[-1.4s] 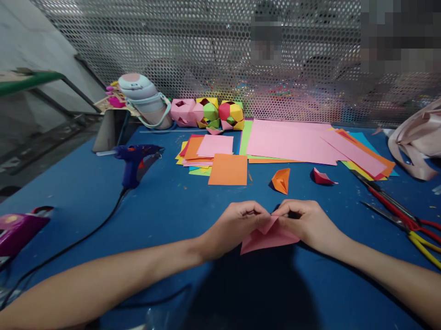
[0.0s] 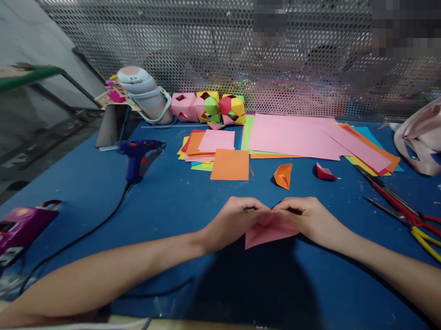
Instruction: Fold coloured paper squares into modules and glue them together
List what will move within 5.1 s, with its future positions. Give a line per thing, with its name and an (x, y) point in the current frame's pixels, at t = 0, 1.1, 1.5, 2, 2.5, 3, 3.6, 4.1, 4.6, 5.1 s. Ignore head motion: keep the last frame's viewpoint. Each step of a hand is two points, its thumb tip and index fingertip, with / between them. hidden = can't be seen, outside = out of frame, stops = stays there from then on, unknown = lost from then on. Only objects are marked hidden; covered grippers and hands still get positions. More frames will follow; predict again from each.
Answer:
pink folded paper module: (269, 229) (273, 227) (270, 240) (270, 242) (265, 220) (270, 231) (258, 201) (258, 203) stops
left hand: (271, 212)/(271, 221) (270, 214)/(278, 221) (271, 223)/(269, 232) (263, 225)/(260, 231) (260, 211)/(264, 208) (266, 215)/(265, 219) (251, 194)/(241, 196) (252, 196)/(244, 196) (252, 195)/(256, 196) (252, 196)/(254, 198)
right hand: (276, 212)/(272, 220) (282, 210)/(277, 218) (277, 222)/(272, 228) (275, 221)/(272, 227) (278, 209)/(281, 212) (276, 212)/(279, 214) (262, 187)/(265, 187) (263, 193)/(264, 190) (270, 197)/(259, 198) (261, 196)/(259, 196)

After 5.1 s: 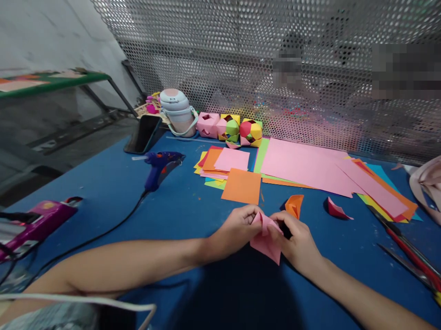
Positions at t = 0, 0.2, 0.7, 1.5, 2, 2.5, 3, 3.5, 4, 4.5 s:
pink folded paper module: (266, 237) (266, 236) (269, 238) (268, 239) (269, 235) (273, 226) (272, 233) (270, 231) (268, 229) (266, 227)
left hand: (262, 225)/(263, 227) (261, 225)/(262, 226) (267, 224)/(271, 225) (266, 218)/(271, 224) (264, 212)/(272, 216) (264, 212)/(269, 212) (267, 217)/(268, 219) (270, 224)/(265, 224) (267, 221)/(269, 223) (263, 221)/(271, 222)
right hand: (270, 226)/(269, 225) (269, 223)/(268, 230) (273, 221)/(270, 229) (272, 222)/(271, 231) (275, 219)/(273, 227) (282, 215)/(276, 221) (278, 221)/(274, 219) (276, 220)/(278, 218) (280, 223)/(277, 229) (275, 222)/(274, 218)

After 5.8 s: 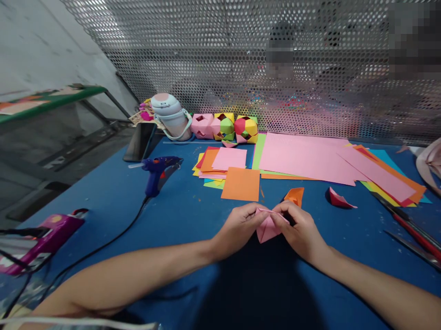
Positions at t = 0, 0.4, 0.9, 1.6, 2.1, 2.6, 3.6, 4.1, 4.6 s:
left hand: (268, 212)/(273, 219) (267, 209)/(274, 215) (264, 210)/(268, 214) (268, 210)/(275, 216) (268, 208)/(276, 213) (268, 208)/(275, 214) (268, 208)/(273, 209) (268, 210)/(275, 217) (269, 211)/(274, 219)

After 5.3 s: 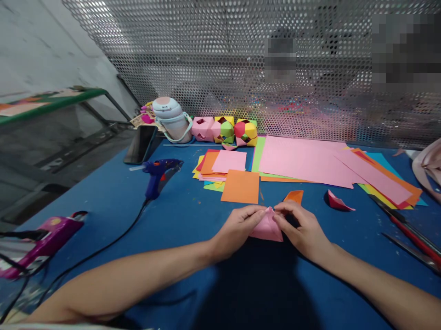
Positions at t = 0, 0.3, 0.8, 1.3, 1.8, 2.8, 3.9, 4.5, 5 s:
left hand: (267, 210)/(276, 214) (268, 211)/(275, 217) (267, 211)/(275, 218) (268, 211)/(275, 219) (268, 213)/(272, 225) (263, 212)/(268, 214) (264, 221)/(271, 218) (268, 221)/(269, 226) (264, 218)/(269, 220)
right hand: (276, 216)/(273, 212) (279, 216)/(273, 219) (277, 223)/(266, 221) (277, 220)/(271, 222) (275, 215)/(269, 216) (271, 218)/(269, 223) stops

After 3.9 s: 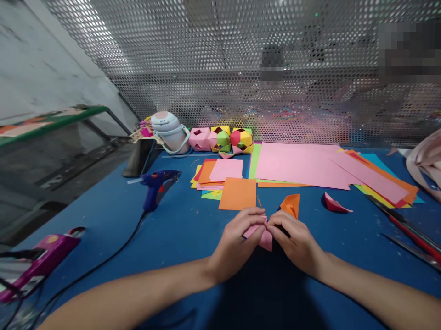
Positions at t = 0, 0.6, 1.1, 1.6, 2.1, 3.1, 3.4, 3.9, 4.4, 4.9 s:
pink folded paper module: (261, 234) (261, 237) (259, 234) (263, 239) (263, 241) (263, 240) (264, 242) (266, 241) (265, 239) (266, 243)

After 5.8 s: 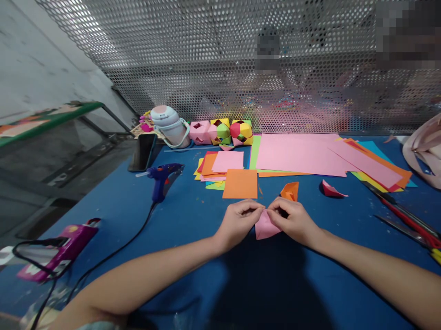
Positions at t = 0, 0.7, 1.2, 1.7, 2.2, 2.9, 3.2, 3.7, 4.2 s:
pink folded paper module: (265, 225) (266, 227) (265, 224) (264, 222) (263, 220) (265, 214) (265, 214) (264, 220) (277, 195)
orange folded paper module: (290, 192) (290, 192) (290, 192) (290, 192) (290, 192) (289, 195) (285, 189) (266, 203) (266, 203)
left hand: (262, 209)/(266, 213) (265, 211)/(266, 216) (262, 206)/(266, 210) (263, 206)/(267, 206) (262, 205)/(265, 205) (261, 202)/(264, 202) (260, 201)/(265, 200) (260, 205)/(263, 210) (259, 195)/(264, 188)
right hand: (270, 212)/(270, 217) (271, 212)/(272, 221) (270, 211)/(270, 217) (271, 209)/(271, 218) (270, 211)/(273, 220) (297, 188)/(289, 187) (292, 182)/(290, 182) (284, 190)/(281, 188) (284, 191)/(285, 197)

